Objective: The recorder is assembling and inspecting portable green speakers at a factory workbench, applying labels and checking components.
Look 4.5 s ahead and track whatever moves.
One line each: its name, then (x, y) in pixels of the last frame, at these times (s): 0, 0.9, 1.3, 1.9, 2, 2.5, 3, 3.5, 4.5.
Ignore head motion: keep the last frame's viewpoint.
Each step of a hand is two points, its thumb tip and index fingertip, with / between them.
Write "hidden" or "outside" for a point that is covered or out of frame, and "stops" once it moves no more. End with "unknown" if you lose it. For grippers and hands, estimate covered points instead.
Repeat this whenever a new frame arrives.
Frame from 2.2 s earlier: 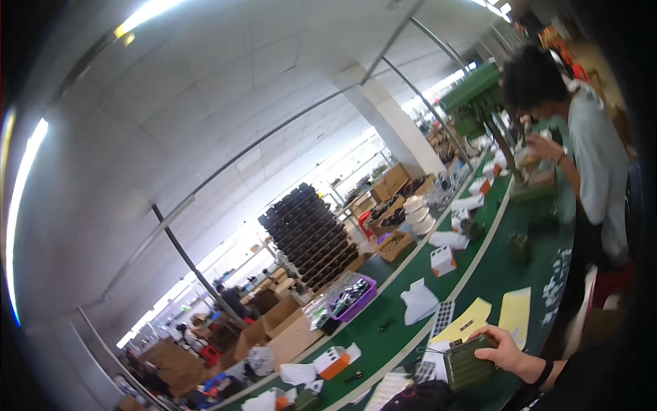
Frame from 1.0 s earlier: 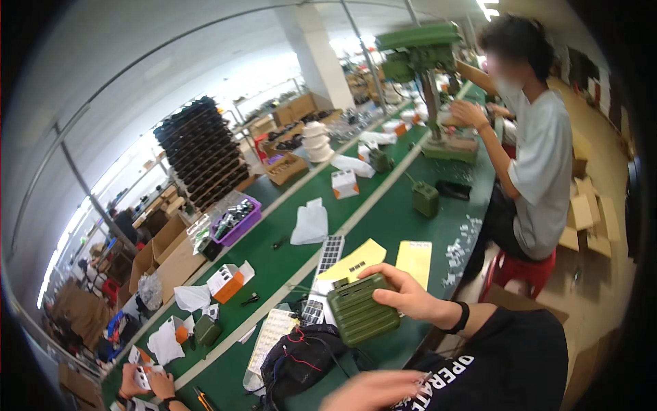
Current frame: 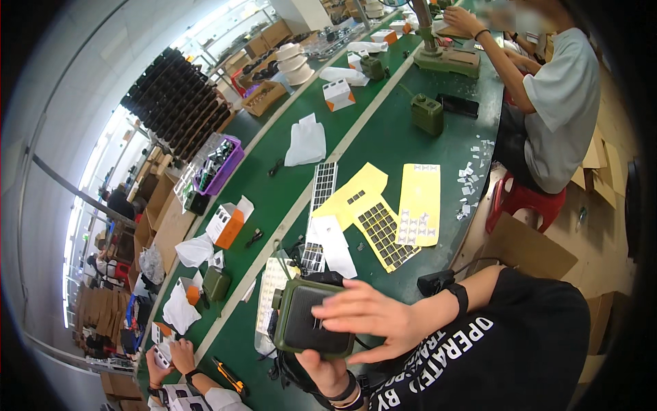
green portable speaker: (313, 319) (315, 307) (321, 314) (315, 305) (315, 305) (327, 290) (348, 306) (420, 139) (414, 137)
green portable speaker: (216, 284) (216, 284) (216, 284) (216, 284) (216, 284) (216, 284) (216, 284) (216, 284) (253, 228)
left hand: (296, 354)/(297, 311) (276, 325)/(317, 289) (283, 343)/(296, 306) (305, 333)/(290, 305) (300, 334)/(292, 305) (355, 311)/(314, 302) (380, 342)/(287, 306) (301, 363)/(251, 348) (283, 379)/(252, 375)
right hand: (353, 360)/(329, 321) (341, 333)/(315, 257) (361, 325)/(318, 284) (345, 325)/(329, 256) (345, 324)/(329, 257) (347, 329)/(327, 264) (382, 327)/(329, 281) (421, 147)/(422, 124) (253, 246)/(250, 216)

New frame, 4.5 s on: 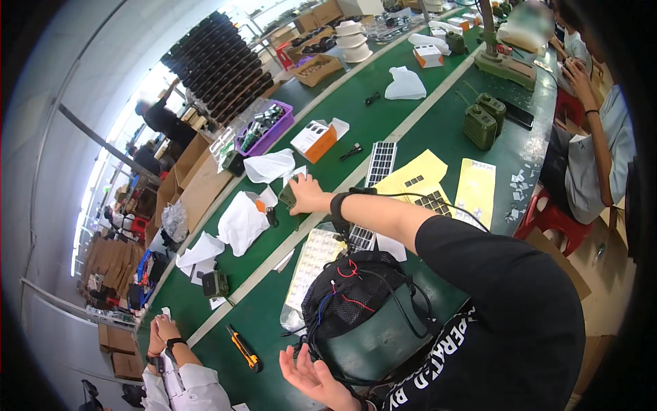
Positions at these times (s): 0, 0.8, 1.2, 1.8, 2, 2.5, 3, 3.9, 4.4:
green portable speaker: (291, 197) (400, 338) (376, 314) (329, 316) (326, 324) (323, 331) (332, 357) (433, 168) (460, 169)
green portable speaker: (215, 285) (215, 285) (215, 285) (215, 285) (215, 285) (215, 285) (215, 285) (215, 285) (231, 267)
left hand: (319, 359)/(283, 352) (393, 368)/(349, 320) (337, 337)/(321, 300) (303, 330)/(329, 299) (295, 336)/(319, 305) (321, 374)/(289, 318) (308, 389)/(316, 334) (202, 285)/(179, 285) (255, 267)/(222, 264)
right hand: (293, 214)/(295, 182) (393, 272)/(370, 312) (394, 258)/(369, 318) (394, 273)/(367, 267) (370, 328)/(351, 276) (352, 343)/(338, 310) (363, 351)/(347, 294) (453, 184)/(470, 151) (454, 218)/(460, 185)

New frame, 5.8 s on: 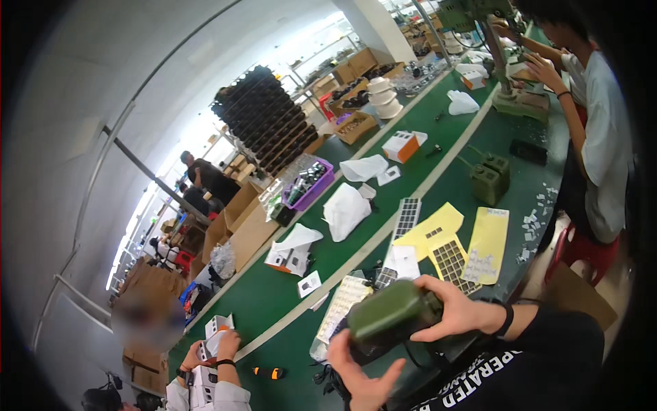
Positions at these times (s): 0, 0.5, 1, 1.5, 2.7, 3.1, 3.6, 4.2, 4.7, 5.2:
green portable speaker: (393, 316) (409, 338) (386, 327) (373, 318) (415, 280) (525, 153) (508, 172) stops
green portable speaker: hidden hidden (280, 319) (280, 319) (280, 319) (280, 319) (280, 319) (280, 319) (259, 302) (326, 343)
left hand: (409, 359)/(355, 333) (414, 373)/(379, 338) (356, 341)/(352, 318) (343, 334)/(365, 312) (378, 349)/(354, 319) (340, 367)/(329, 348) (229, 331)/(225, 325) (257, 339)/(248, 336) (230, 322)/(230, 321) (248, 324)/(251, 325)
right hand: (416, 335)/(404, 289) (423, 354)/(396, 314) (412, 311)/(387, 294) (397, 345)/(385, 282) (428, 293)/(425, 254) (522, 165)/(537, 149) (484, 193)/(492, 168) (478, 279)/(478, 263) (478, 277)/(477, 263) (391, 357)/(380, 309)

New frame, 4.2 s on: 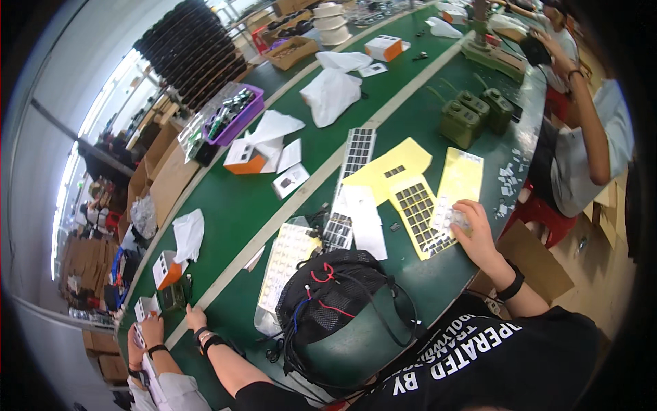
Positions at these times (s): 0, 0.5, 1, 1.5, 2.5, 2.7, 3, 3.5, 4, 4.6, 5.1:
green portable speaker: (172, 297) (181, 297) (291, 339) (365, 359) (332, 331) (330, 330) (342, 307) (339, 318) (337, 306) (354, 327) (359, 326)
left hand: (197, 306)/(187, 303) (162, 295)/(162, 293) (172, 330)/(176, 330) (223, 327)/(234, 330) (320, 348)/(333, 304) (344, 338)/(353, 302) (307, 351)/(276, 298) (310, 360)/(264, 302) (283, 318)/(330, 292) (341, 389)/(257, 326) (356, 390)/(259, 329)
right hand: (456, 229)/(457, 210) (457, 226)/(457, 211) (387, 349)/(370, 288) (383, 351)/(356, 317) (383, 359)/(330, 274) (366, 359)/(327, 274) (352, 334)/(357, 226) (378, 292)/(350, 238) (383, 308)/(354, 233) (393, 346)/(412, 311) (389, 344)/(410, 324)

